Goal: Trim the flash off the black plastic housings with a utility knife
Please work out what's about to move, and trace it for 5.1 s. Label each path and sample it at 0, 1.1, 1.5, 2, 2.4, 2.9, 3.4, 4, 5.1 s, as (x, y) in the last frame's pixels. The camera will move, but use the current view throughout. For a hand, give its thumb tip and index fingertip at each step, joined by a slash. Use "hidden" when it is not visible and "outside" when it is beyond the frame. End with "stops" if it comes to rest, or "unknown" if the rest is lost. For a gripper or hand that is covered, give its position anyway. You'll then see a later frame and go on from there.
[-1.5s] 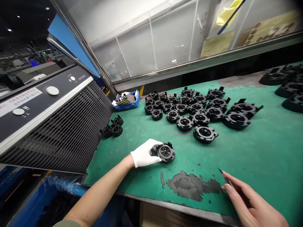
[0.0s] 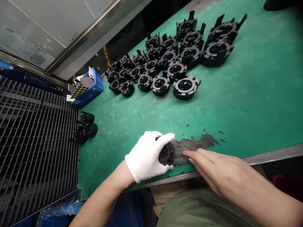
utility knife: (187, 155) (177, 157) (175, 158) (174, 158) (188, 141) (186, 145) (185, 150) (177, 147) (177, 148)
black plastic housing: (165, 153) (165, 155) (165, 155) (165, 155) (165, 154) (156, 144) (161, 153) (161, 151) (165, 152)
left hand: (170, 167)/(173, 137) (171, 174)/(172, 140) (168, 165)/(172, 139) (168, 168)/(170, 139) (171, 170)/(169, 143) (168, 158)/(148, 135) (172, 171)/(165, 141) (162, 158)/(160, 140) (164, 157)/(161, 149)
right hand: (198, 162)/(183, 158) (182, 160)/(187, 169) (193, 166)/(191, 174) (184, 162)/(189, 172) (187, 141)/(186, 158) (185, 149)/(175, 146) (185, 154)/(176, 147) (184, 151)/(167, 140) (200, 151)/(164, 138)

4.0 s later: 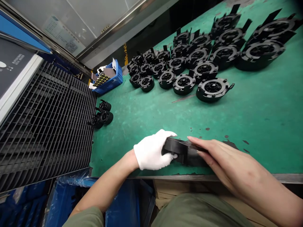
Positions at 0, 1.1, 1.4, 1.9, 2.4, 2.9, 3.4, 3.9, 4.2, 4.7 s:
utility knife: (196, 147) (198, 148) (198, 147) (199, 150) (207, 184) (199, 155) (199, 150) (198, 152) (208, 173) (204, 171)
black plastic housing: (175, 149) (179, 151) (179, 152) (179, 151) (179, 150) (179, 148) (179, 149) stops
left hand: (175, 156)/(175, 138) (178, 155)/(175, 147) (179, 158)/(179, 144) (177, 157)/(178, 145) (178, 157)/(179, 141) (178, 156)/(179, 140) (178, 156)/(180, 141) (178, 156)/(180, 144) stops
right hand: (203, 152)/(187, 138) (222, 156)/(185, 136) (218, 152)/(185, 136) (221, 158)/(190, 143) (222, 188)/(190, 172) (219, 167)/(187, 149) (222, 159)/(188, 139) (221, 166)/(192, 146) (215, 184)/(189, 167) (210, 165)/(184, 155)

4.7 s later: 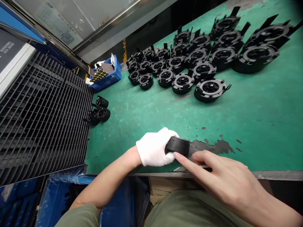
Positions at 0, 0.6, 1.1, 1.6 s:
utility knife: (199, 168) (193, 162) (189, 152) (190, 154)
right hand: (204, 162)/(180, 152) (194, 159)/(183, 147) (206, 153)/(196, 157) (213, 163)/(197, 166)

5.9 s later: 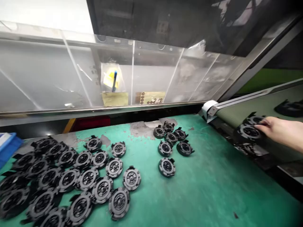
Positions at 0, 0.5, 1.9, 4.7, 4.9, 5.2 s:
black plastic housing: (219, 187) outside outside hidden outside outside
black plastic housing: (227, 163) outside (180, 163) stops

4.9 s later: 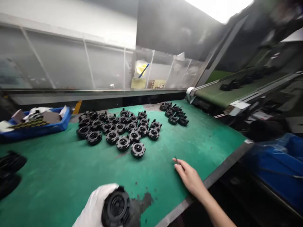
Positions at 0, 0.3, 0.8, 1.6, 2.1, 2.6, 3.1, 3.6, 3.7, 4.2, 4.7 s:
utility knife: (178, 163) (164, 183) (143, 203) (130, 202) (125, 201) (127, 202) (136, 196) (134, 201) (136, 191) (133, 197) (131, 198)
black plastic housing: (116, 207) (116, 199) (117, 202) (118, 204) (118, 203) (118, 204) (121, 199) (123, 202) stops
left hand: (114, 213)/(117, 185) outside/(117, 173) outside/(126, 182) outside/(127, 193) outside/(127, 191) outside/(127, 192) outside/(127, 182) outside/(131, 183) (120, 226)/(131, 183) outside/(131, 184) outside/(131, 185)
right hand: (176, 159)/(178, 157) (164, 189)/(160, 183) (144, 211)/(135, 196) (134, 210)/(127, 202) (143, 212)/(121, 194) (147, 216)/(122, 197) (143, 200)/(136, 191) (137, 202)/(131, 197) (140, 197)/(135, 191) (144, 195)/(132, 194) (146, 196)/(132, 196)

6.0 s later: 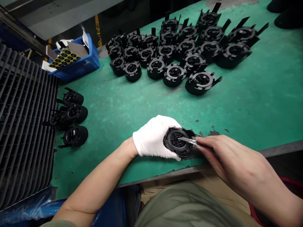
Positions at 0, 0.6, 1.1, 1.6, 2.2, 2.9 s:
utility knife: (193, 142) (192, 143) (197, 143) (195, 144) (192, 146) (209, 144)
left hand: (188, 167)/(181, 137) (188, 165)/(181, 137) (183, 165)/(180, 132) (186, 167)/(180, 138) (180, 163)/(173, 135) (180, 164)/(171, 136)
right hand: (201, 148)/(194, 143) (199, 150)/(193, 147) (207, 151)/(197, 143) unknown

